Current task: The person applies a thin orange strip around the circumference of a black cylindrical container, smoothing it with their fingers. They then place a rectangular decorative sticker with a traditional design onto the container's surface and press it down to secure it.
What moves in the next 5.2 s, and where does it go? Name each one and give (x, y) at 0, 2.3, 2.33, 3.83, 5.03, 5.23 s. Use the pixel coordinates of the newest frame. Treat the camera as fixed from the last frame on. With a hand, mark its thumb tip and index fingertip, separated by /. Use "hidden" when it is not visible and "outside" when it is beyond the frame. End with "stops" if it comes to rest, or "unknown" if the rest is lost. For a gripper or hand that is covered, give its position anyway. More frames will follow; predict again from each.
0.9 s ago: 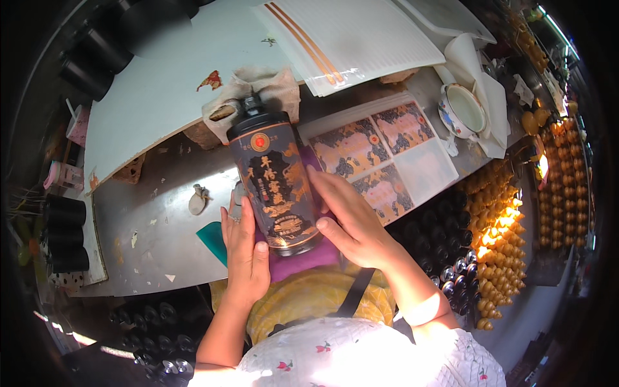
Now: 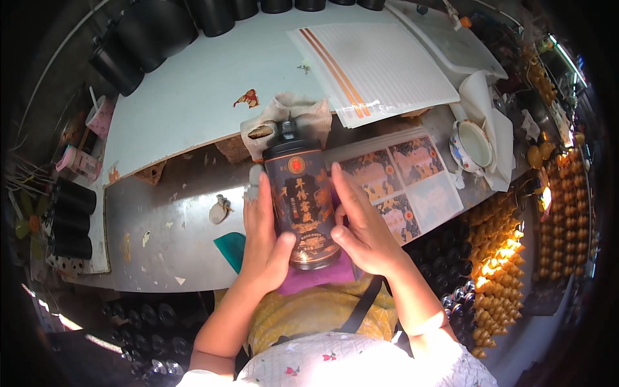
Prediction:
black bottle with decorative label: (300, 200) (285, 202) (285, 202) (308, 199) (315, 195) (314, 198)
dark blue scraper: hidden (339, 213) (338, 213) (316, 173) (297, 222) (314, 252)
left hand: (299, 236)/(265, 181) (315, 263)/(260, 203) (314, 263)/(259, 203) (317, 262)/(276, 209) (326, 258)/(242, 213) (325, 258)/(240, 213)
right hand: (326, 234)/(334, 172) (337, 214)/(350, 210) (338, 214)/(350, 210) (323, 187)/(329, 168) (315, 264)/(301, 256) (328, 285)/(317, 278)

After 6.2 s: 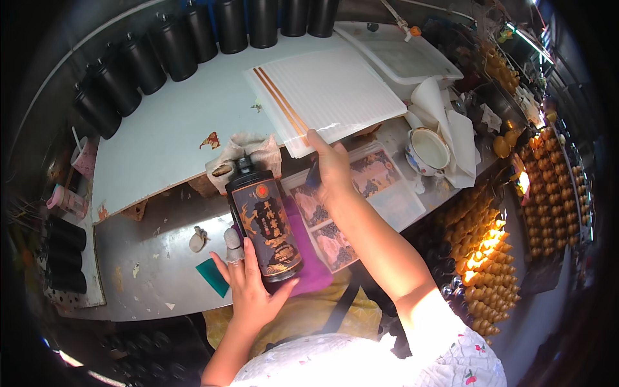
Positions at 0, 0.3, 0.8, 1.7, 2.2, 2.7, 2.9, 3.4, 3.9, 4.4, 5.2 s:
dark blue scraper: (313, 176) (336, 186) (396, 166) (340, 203) (353, 199) (361, 193) (363, 192) (365, 192) (368, 193) (368, 191) (365, 196)
thin orange strip: (286, 104) (297, 110) (342, 112) (248, 200) (262, 180) (264, 181) (266, 181) (272, 182) (305, 180) (276, 179) (283, 172)
left hand: (294, 283)/(242, 240) (286, 275)/(238, 234) (284, 276)/(240, 231) (231, 236)/(221, 232) (227, 200)/(225, 204) (229, 200)/(228, 202) (228, 199)/(228, 203) (233, 196)/(231, 200) (249, 227)/(238, 209) (300, 243)/(250, 193) (291, 229)/(287, 183)
right hand: (313, 128)/(313, 141) (337, 142)/(330, 149) (420, 107)/(403, 114) (324, 152)/(341, 132) (343, 153)/(358, 123) (349, 148)/(365, 123) (351, 148)/(365, 123) (353, 147)/(366, 124) (357, 145)/(369, 123) (358, 145)/(368, 123) (360, 148)/(361, 130)

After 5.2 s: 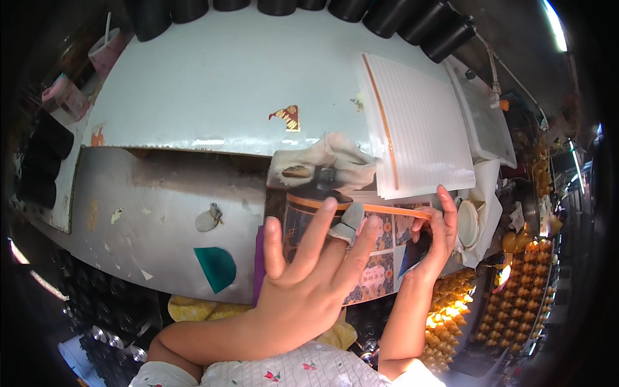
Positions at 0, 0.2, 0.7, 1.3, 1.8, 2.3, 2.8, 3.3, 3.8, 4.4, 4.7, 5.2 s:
black bottle with decorative label: (314, 252) (310, 248) (303, 250) (305, 249) (307, 249) (294, 246) (295, 249) (289, 249) (302, 247) stops
dark blue scraper: (412, 255) (404, 257) (401, 273) (410, 277) (400, 268) (385, 268) (381, 270) (370, 263) (369, 265) (369, 263) (363, 261) (354, 263)
thin orange strip: (366, 207) (348, 204) (351, 210) (358, 219) (357, 214) (337, 207) (332, 210) (324, 211) (331, 209) (331, 210) (325, 209) (322, 206)
left hand: (338, 267)/(367, 224) (341, 293)/(357, 244) (317, 278)/(278, 196) (319, 272)/(288, 192) (318, 272)/(330, 214) (301, 299)/(320, 268) (301, 315)/(283, 262) (297, 324)/(262, 248) (317, 283)/(269, 199) (315, 279)/(269, 197) (312, 279)/(283, 201) (318, 276)/(312, 205)
right hand: (434, 210)/(439, 189) (417, 212)/(432, 190) (407, 229)/(436, 197) (424, 231)/(445, 201) (414, 218)/(428, 194) (394, 218)/(415, 191) (384, 218)/(403, 189) (371, 214)/(386, 191) (370, 213)/(381, 201) (372, 213)/(386, 198) (368, 210)/(379, 195) (363, 210)/(366, 195)

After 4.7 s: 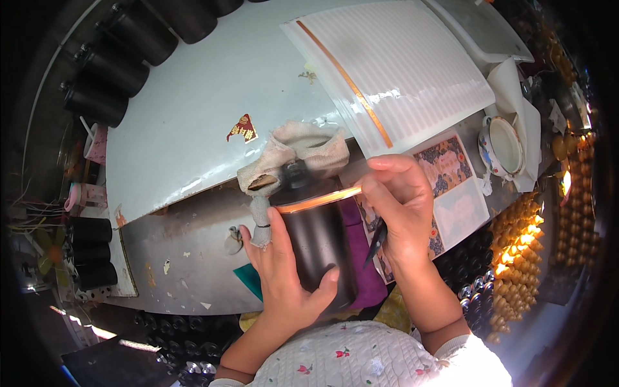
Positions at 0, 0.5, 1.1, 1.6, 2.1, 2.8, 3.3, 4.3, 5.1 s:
black bottle with decorative label: (313, 242) (315, 242) (304, 237) (300, 236) (299, 236) (301, 236) (306, 238) (309, 239) (309, 245)
thin orange strip: (315, 201) (315, 198) (312, 202) (305, 204) (307, 203) (299, 206) (299, 206) (303, 200) (310, 192)
left hand: (335, 271)/(272, 210) (342, 265)/(299, 204) (321, 275)/(259, 203) (318, 276)/(243, 204) (315, 277)/(244, 204) (315, 277)/(243, 203) (318, 272)/(250, 207) (320, 259)/(262, 202) (319, 254)/(274, 199)
right hand: (364, 183)/(369, 162) (363, 183)/(361, 166) (313, 256)/(305, 205) (313, 258)/(306, 211) (315, 257)/(307, 208) (321, 250)/(321, 198) (324, 244)/(342, 178) (335, 238)/(353, 174) (315, 242)/(306, 198)

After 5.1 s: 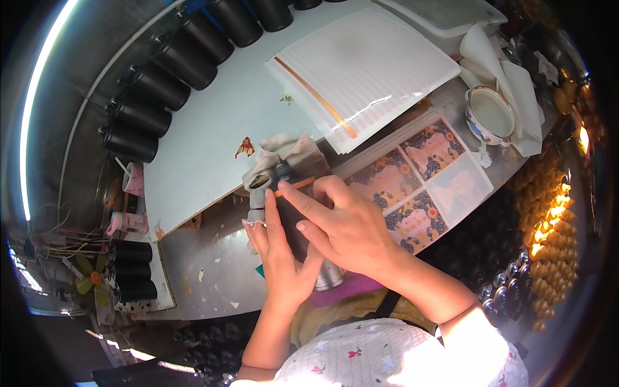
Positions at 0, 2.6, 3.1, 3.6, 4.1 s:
thin orange strip: (298, 185) (295, 198) (293, 191) (290, 194) hidden
left hand: (318, 239)/(274, 195) (311, 243)/(272, 201) (309, 241)/(273, 205) (321, 242)/(275, 199) (311, 239)/(305, 197)
right hand: (306, 223)/(288, 186) (313, 238)/(306, 178) (318, 224)/(312, 168) (299, 191)/(304, 181) (310, 180)/(299, 177)

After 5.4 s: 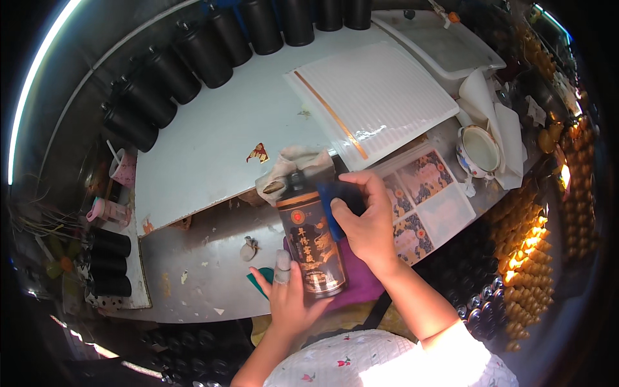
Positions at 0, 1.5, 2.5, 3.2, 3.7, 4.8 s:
black bottle with decorative label: (310, 238) (309, 239) (310, 236) (321, 229) (317, 235) (308, 255)
dark blue scraper: (339, 205) (342, 199) (374, 217) (433, 212) (451, 321) (364, 347)
thin orange strip: (298, 198) (298, 197) (298, 194) (308, 188) (302, 190) (292, 215)
thin orange strip: (333, 113) (333, 113) (333, 113) (385, 129) (411, 286) (333, 323)
left hand: (333, 295)/(294, 259) (341, 299)/(288, 248) (329, 285)/(286, 244) (327, 284)/(294, 240) (348, 302)/(294, 253) (335, 326)/(343, 297)
right hand: (335, 201)/(342, 180) (344, 196)/(351, 174) (374, 173)/(381, 164) (442, 148)/(447, 152) (463, 267)/(472, 258) (361, 318)/(368, 300)

